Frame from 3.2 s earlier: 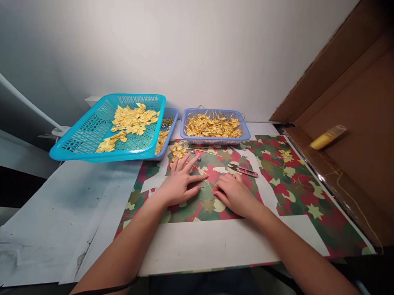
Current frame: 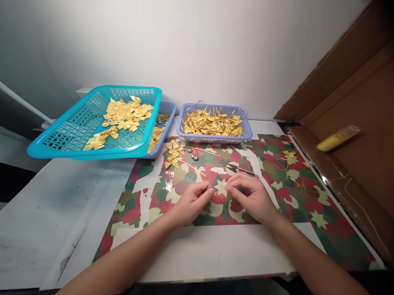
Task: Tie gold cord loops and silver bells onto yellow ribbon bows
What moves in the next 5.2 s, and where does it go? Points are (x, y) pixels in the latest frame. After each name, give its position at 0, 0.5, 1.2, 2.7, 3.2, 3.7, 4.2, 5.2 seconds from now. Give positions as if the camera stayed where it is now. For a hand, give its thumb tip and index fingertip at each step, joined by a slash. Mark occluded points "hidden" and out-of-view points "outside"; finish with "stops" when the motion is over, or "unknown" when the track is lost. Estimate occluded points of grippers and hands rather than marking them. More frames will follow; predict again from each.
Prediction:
thin gold cord: (219, 191) (225, 195) (219, 193) (220, 189) (221, 195) (218, 195) (217, 197) (216, 200)
left hand: (215, 188)/(205, 201) (222, 199)/(219, 211) (219, 194)/(222, 198) (217, 190)/(221, 195) (219, 203)/(221, 209) (219, 194)/(215, 206) (214, 192)/(211, 204) (214, 195)/(208, 206)
right hand: (227, 187)/(227, 195) (230, 191)/(231, 198) (225, 193)/(222, 199) (224, 197)/(228, 205) (224, 194)/(225, 202) (218, 200)/(222, 203) (220, 198)/(225, 204) (219, 196)/(223, 203)

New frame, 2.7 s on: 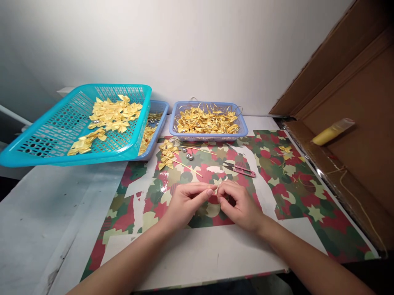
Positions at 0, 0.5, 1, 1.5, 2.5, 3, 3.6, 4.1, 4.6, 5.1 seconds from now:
thin gold cord: (217, 189) (217, 196) (214, 196) (213, 198) (213, 201) (213, 201) (211, 202) (208, 202) (211, 200) (211, 194)
left hand: (214, 190)/(217, 195) (216, 204)/(218, 210) (215, 195)/(212, 207) (210, 193)/(208, 206) (210, 196)/(205, 207) (212, 199)/(204, 207) (210, 198)/(203, 207) (210, 196)/(204, 205) (212, 195)/(205, 205) (207, 185)/(196, 199)
right hand: (221, 197)/(225, 205) (221, 195)/(222, 203) (215, 201)/(219, 204) (216, 199)/(222, 205) (215, 197)/(220, 204) (215, 194)/(220, 201) (215, 195)/(215, 201) (212, 198)/(213, 197) (214, 197)/(216, 203) (217, 196)/(221, 202)

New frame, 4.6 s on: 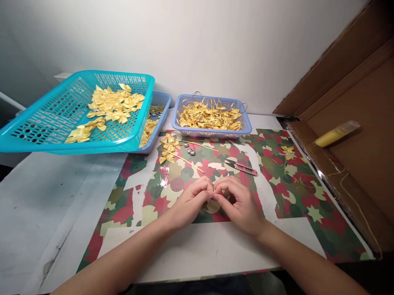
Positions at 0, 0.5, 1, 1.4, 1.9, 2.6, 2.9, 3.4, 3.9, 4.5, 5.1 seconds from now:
left hand: (213, 192)/(206, 201) (209, 181)/(196, 194) (213, 182)/(199, 195) (210, 182)/(198, 194) (208, 179)/(196, 191) (215, 193)/(213, 199) (209, 188)/(196, 199) (210, 189)/(196, 200) (207, 188)/(195, 200) (212, 190)/(198, 203) (211, 192)/(207, 209)
right hand: (215, 193)/(217, 199) (219, 192)/(222, 198) (217, 195)/(218, 187) (213, 193)/(214, 198) (214, 194)/(219, 201) (218, 191)/(218, 199) (217, 191)/(218, 199) (222, 187)/(215, 199) (215, 196)/(219, 205) (220, 190)/(214, 190) (220, 201)/(221, 216)

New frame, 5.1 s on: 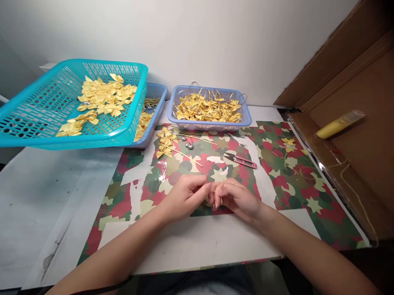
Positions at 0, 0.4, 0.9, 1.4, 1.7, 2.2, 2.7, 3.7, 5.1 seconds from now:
thin gold cord: (211, 192) (211, 191) (211, 189) (219, 173) (216, 173) (216, 178) (210, 180) (204, 182) (208, 176)
left hand: (209, 185)/(205, 202) (206, 184)/(196, 198) (207, 182)/(195, 196) (226, 194)/(229, 194) (222, 186)/(220, 196) (214, 179)/(218, 179) (212, 175)/(210, 186) (205, 170)/(205, 179) (207, 175)/(207, 189)
right hand: (219, 194)/(219, 209) (219, 195)/(221, 209) (220, 194)/(221, 209) (223, 177)/(216, 184) (219, 178)/(210, 190) (217, 181)/(211, 196) (214, 191)/(211, 206) (207, 188)/(204, 187) (232, 164)/(232, 164)

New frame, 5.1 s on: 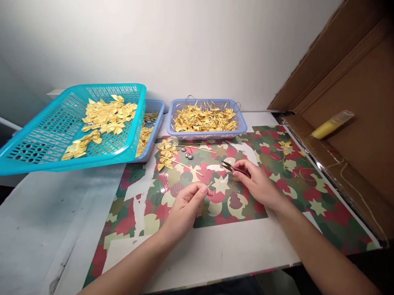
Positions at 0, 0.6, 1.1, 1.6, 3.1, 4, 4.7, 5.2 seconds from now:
thin gold cord: (209, 186) (210, 189) (210, 188) hidden (245, 188) (215, 188) (217, 191) hidden
pink thread snips: (236, 170) (221, 190) (229, 176) (233, 174) stops
yellow ribbon bow: (165, 164) (165, 164) (165, 164) (165, 164) (170, 171) (208, 189) (214, 199) (213, 196)
left hand: (208, 185)/(209, 199) (209, 187)/(210, 200) (208, 185)/(209, 198) (238, 261)/(236, 272) (170, 175)/(169, 177) (212, 190)/(207, 192) (215, 197)/(216, 193) (214, 202)/(213, 188)
right hand: (232, 172)/(232, 171) (220, 190)/(219, 192) (228, 176)/(225, 178) (210, 213)/(203, 237) (245, 179)/(245, 186) (226, 198)/(224, 202) (219, 192)/(217, 196) (220, 202)/(218, 208)

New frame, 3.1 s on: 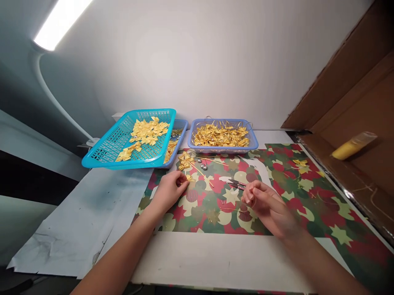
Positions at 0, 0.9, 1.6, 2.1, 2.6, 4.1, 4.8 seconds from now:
thin gold cord: (252, 197) (225, 194) (227, 198) hidden hidden hidden hidden
yellow ribbon bow: (188, 178) (219, 195) (224, 205) (224, 202) (224, 203) (225, 205) (226, 206)
left hand: (187, 181)/(186, 183) (222, 196)/(218, 198) (225, 203)/(226, 200) (224, 206)/(223, 195) (224, 207)/(224, 197) (225, 211)/(225, 199) (225, 212)/(225, 199)
right hand: (252, 188)/(252, 195) (235, 205)/(233, 207) (229, 199)/(227, 203) (229, 209)/(228, 214) (230, 208)/(227, 214) (232, 211)/(231, 217) (234, 211)/(232, 219)

